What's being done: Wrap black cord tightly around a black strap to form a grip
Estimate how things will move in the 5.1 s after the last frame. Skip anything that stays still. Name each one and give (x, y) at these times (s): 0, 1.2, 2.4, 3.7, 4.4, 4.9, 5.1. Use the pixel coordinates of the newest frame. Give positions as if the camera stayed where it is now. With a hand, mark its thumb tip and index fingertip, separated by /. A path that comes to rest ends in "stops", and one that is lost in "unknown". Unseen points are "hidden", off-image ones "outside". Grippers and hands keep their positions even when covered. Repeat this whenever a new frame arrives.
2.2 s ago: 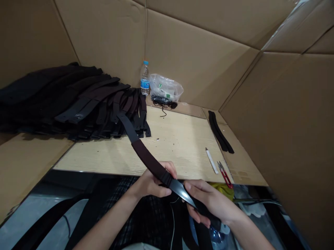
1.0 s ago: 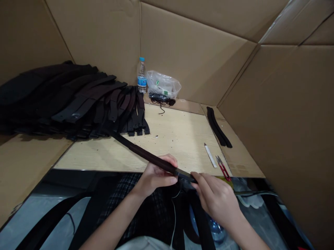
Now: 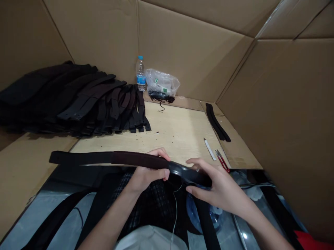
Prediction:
black curved strap with cord-wrapped grip: (140, 160) (163, 161) (120, 144) (141, 131) (134, 134) (151, 128) (148, 131)
left hand: (171, 171)/(168, 163) (194, 170)/(192, 162) (158, 163)/(156, 153) (155, 155)/(154, 152) (159, 165)/(153, 158) (157, 151)/(155, 150) (156, 154)/(159, 151)

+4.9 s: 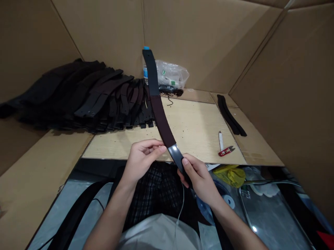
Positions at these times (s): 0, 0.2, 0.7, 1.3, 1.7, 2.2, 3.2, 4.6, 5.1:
black curved strap with cord-wrapped grip: (162, 123) (160, 126) (146, 133) (152, 129) (157, 129) (155, 131) (162, 131) (158, 127) (160, 127)
left hand: (170, 147)/(168, 145) (170, 150)/(171, 146) (172, 153)/(167, 151) (170, 158)/(172, 152) (171, 159)/(170, 154) (170, 159)/(168, 150) (173, 161)/(168, 153) (172, 160)/(166, 161) (168, 154)/(166, 148)
right hand: (181, 157)/(180, 171) (181, 161)/(176, 172) (176, 164)/(172, 171) (179, 163)/(175, 166) (181, 160)/(179, 162) (175, 163)/(165, 173) (177, 164)/(175, 179) (172, 166)/(159, 182) (174, 161)/(171, 173)

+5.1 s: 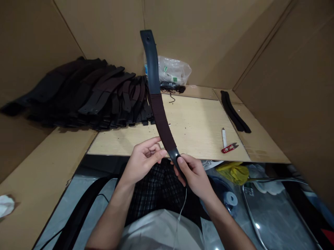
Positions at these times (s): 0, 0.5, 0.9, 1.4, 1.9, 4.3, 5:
black curved strap with cord-wrapped grip: (162, 123) (155, 135) (150, 124) (142, 124) (155, 127) (133, 129) (153, 122)
left hand: (170, 150)/(169, 144) (172, 168)/(168, 157) (169, 150)/(165, 151) (170, 161)/(164, 151) (171, 163)/(166, 159) (164, 155)/(160, 149) (165, 146)/(159, 155)
right hand: (177, 157)/(173, 168) (177, 172)/(165, 189) (174, 159)/(171, 172) (174, 163)/(161, 175) (176, 165)/(168, 180) unknown

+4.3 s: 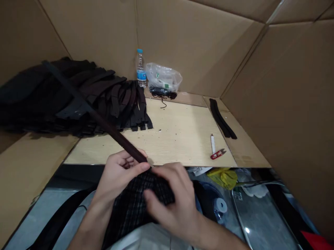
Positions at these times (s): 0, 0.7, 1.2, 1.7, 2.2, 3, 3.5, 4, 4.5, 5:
black curved strap with cord-wrapped grip: (117, 136) (141, 129) (139, 129) (142, 123) (142, 130) (146, 130) (144, 135) (137, 127) (143, 129) (125, 134)
left hand: (151, 164)/(147, 158) (152, 155)/(145, 164) (151, 155)/(152, 147) (154, 156)/(153, 152) (153, 159)/(145, 161) (154, 161)/(146, 161) (152, 160)/(142, 165) (153, 156)/(147, 160) (152, 159)/(143, 164) (150, 166)/(151, 155)

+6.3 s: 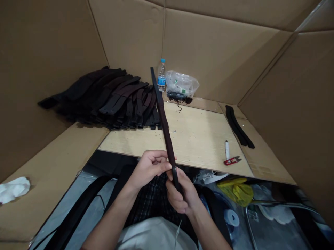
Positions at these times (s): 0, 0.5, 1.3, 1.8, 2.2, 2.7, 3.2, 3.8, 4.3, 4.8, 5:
black curved strap with cord-wrapped grip: (166, 135) (166, 129) (169, 130) (166, 130) (159, 130) (159, 133) (159, 132) (159, 133) (157, 133) (161, 128) (164, 125)
left hand: (176, 164)/(173, 161) (174, 153)/(171, 156) (174, 158)/(172, 158) (172, 154)/(171, 155) (172, 155)/(170, 157) (173, 160)/(172, 161) (173, 159)/(169, 160) (172, 156)/(170, 158) (170, 157)/(168, 158) (173, 151)/(171, 152) (176, 140)/(166, 131)
right hand: (176, 167)/(167, 178) (176, 156)/(170, 163) (180, 161)/(177, 155) (177, 162)/(176, 155) (177, 165)/(175, 155) (179, 173)/(172, 160) (179, 170)/(173, 158) (178, 166)/(173, 155) (178, 172)/(174, 152) (182, 159)/(175, 146) (188, 148)/(179, 140)

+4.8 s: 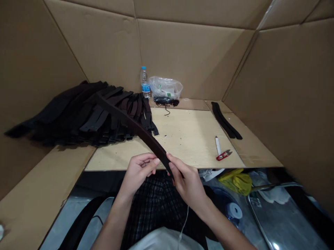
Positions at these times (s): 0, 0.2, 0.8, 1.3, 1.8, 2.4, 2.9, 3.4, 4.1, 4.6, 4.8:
black curved strap with cord-wrapped grip: (147, 138) (150, 134) (162, 128) (163, 108) (163, 105) (163, 102) (164, 105) (164, 110) (167, 114) stops
red thread snips: (224, 156) (224, 156) (224, 156) (220, 157) (221, 142) (173, 113) (181, 114) (195, 125) (182, 110) (181, 109) (180, 108)
black cord: hidden (172, 163) (181, 151) (183, 139) (182, 137) (179, 142) (178, 134) (180, 136) (181, 141) stops
left hand: (163, 159)/(161, 160) (164, 147)/(153, 139) (174, 133)/(173, 129) (174, 110)/(179, 101) (173, 106)/(179, 101) (175, 106)/(179, 107) (175, 100)/(167, 109) (177, 104)/(170, 111) (178, 108)/(175, 115) stops
right hand: (172, 166)/(163, 154) (177, 153)/(167, 146) (196, 123)/(191, 124) (221, 150)/(224, 150) (221, 138)/(218, 139) (172, 106)/(172, 115) (179, 115)/(181, 114) (195, 129)/(188, 121) (188, 116)/(186, 113) (189, 115)/(186, 110) (187, 116)/(185, 110)

